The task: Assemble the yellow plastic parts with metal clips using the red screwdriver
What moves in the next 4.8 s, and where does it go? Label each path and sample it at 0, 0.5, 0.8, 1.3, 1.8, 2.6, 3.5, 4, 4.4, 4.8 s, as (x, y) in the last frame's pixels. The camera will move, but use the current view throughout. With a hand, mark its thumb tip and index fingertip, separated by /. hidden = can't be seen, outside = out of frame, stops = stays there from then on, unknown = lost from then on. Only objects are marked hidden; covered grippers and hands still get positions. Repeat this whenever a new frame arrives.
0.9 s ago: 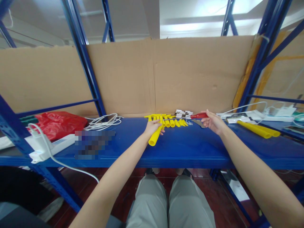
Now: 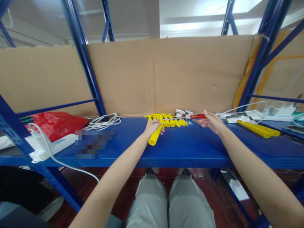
red-handled screwdriver: (193, 117) (193, 117) (193, 116) (192, 116) (192, 117) (192, 116) (193, 117) (193, 120) (192, 126) (191, 129)
right hand: (201, 109)/(201, 115) (204, 107)/(199, 113) (202, 110)/(199, 112) (200, 111)/(201, 113) (204, 107)/(200, 112) (201, 110)/(202, 117) (202, 109)/(203, 114) (201, 114)/(202, 116) (196, 122)/(199, 124) (195, 131)/(198, 130)

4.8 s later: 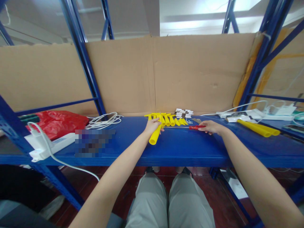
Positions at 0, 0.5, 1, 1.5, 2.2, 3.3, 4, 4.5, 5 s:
left hand: (161, 123)/(158, 118) (161, 123)/(159, 118) (161, 122)/(158, 117) (161, 122)/(159, 117) (162, 122)/(162, 118) (164, 120)/(165, 114) (164, 124)/(165, 122) (163, 125)/(160, 120) (164, 124)/(158, 120)
right hand: (195, 130)/(198, 129) (195, 131)/(198, 129) (194, 128)/(197, 128) (197, 124)/(199, 125) (186, 119)/(185, 122) (164, 128)/(164, 128) (163, 131)/(167, 135) stops

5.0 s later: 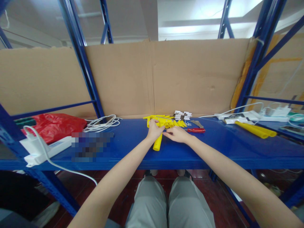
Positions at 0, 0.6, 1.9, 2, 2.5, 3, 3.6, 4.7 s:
yellow plastic scraper: (159, 137) (160, 136) (165, 136) stops
left hand: (163, 127)/(157, 122) (159, 124)/(159, 123) (160, 126)/(158, 123) (160, 125)/(157, 123) (160, 125)/(156, 122) (165, 128)/(160, 122) (164, 129)/(162, 124) (166, 130)/(163, 126)
right hand: (163, 133)/(167, 138) (161, 134)/(167, 138) (160, 134)/(165, 134) (160, 134)/(165, 134) (162, 134)/(166, 134) (162, 133)/(167, 135) (162, 132)/(166, 134) (182, 112)/(187, 111)

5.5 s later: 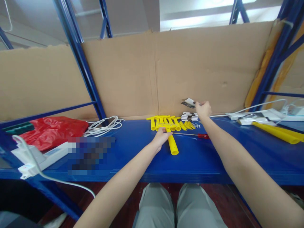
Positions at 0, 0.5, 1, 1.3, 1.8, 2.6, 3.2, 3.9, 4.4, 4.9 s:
yellow plastic scraper: (171, 139) (172, 139) (171, 138) (172, 139) (163, 132) (156, 123) (164, 126) (174, 130) (175, 131) (179, 134)
black and white packaging card: (189, 103) (192, 107) (194, 107) (191, 106) (184, 111) (173, 122) (168, 124) (169, 124) (168, 124) (170, 122)
left hand: (172, 133)/(169, 128) (174, 131)/(174, 129) (172, 131)/(171, 128) (173, 132)/(172, 129) (166, 124)/(167, 125) (152, 119)/(152, 119) unknown
right hand: (198, 104)/(201, 105) (200, 105)/(203, 108) (196, 112)/(201, 110) (193, 111)/(197, 113) (190, 113)/(192, 115) (179, 119)/(182, 121) (175, 121)/(178, 123) (176, 121)/(178, 123) (177, 121)/(178, 123) (178, 119)/(179, 122)

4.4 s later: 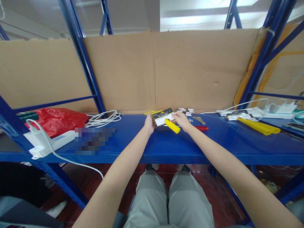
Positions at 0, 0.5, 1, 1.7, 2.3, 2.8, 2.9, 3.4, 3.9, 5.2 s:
yellow plastic scraper: (170, 124) (172, 126) (173, 126) (174, 126) (173, 127) stops
black and white packaging card: (163, 117) (165, 115) (167, 114) (170, 112) (168, 113) (169, 113) (169, 113) (171, 114) (170, 113) (166, 112)
left hand: (152, 113)/(157, 113) (156, 113)/(162, 115) (156, 110)/(162, 114) (171, 120)/(166, 123) (174, 124)/(167, 118) (175, 127)/(169, 118) (175, 128)/(170, 119) (175, 125)/(171, 116) (176, 126)/(170, 111) (175, 126)/(166, 109)
right hand: (171, 115)/(172, 116) (172, 113)/(173, 115) (173, 112)/(174, 114) (175, 111)/(177, 113) (175, 113)/(175, 114) (174, 112)/(177, 113) (175, 112)/(179, 113) (178, 114)/(182, 111) (177, 113)/(179, 111) (167, 118)/(170, 115)

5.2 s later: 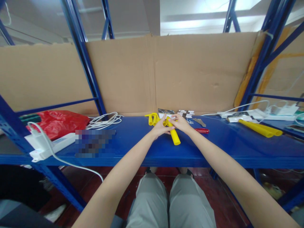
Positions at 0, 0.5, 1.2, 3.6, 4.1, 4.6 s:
yellow plastic scraper: (172, 130) (179, 131) (180, 132) hidden hidden (248, 123)
black and white packaging card: (166, 114) (166, 114) (167, 115) hidden hidden (237, 117)
left hand: (176, 128)/(167, 111) (173, 129)/(167, 112) (171, 128)/(165, 113) (175, 130)/(178, 122) (175, 131)/(178, 123) (172, 131)/(176, 131)
right hand: (168, 120)/(170, 117) (170, 124)/(170, 119) (171, 125)/(164, 122) unknown

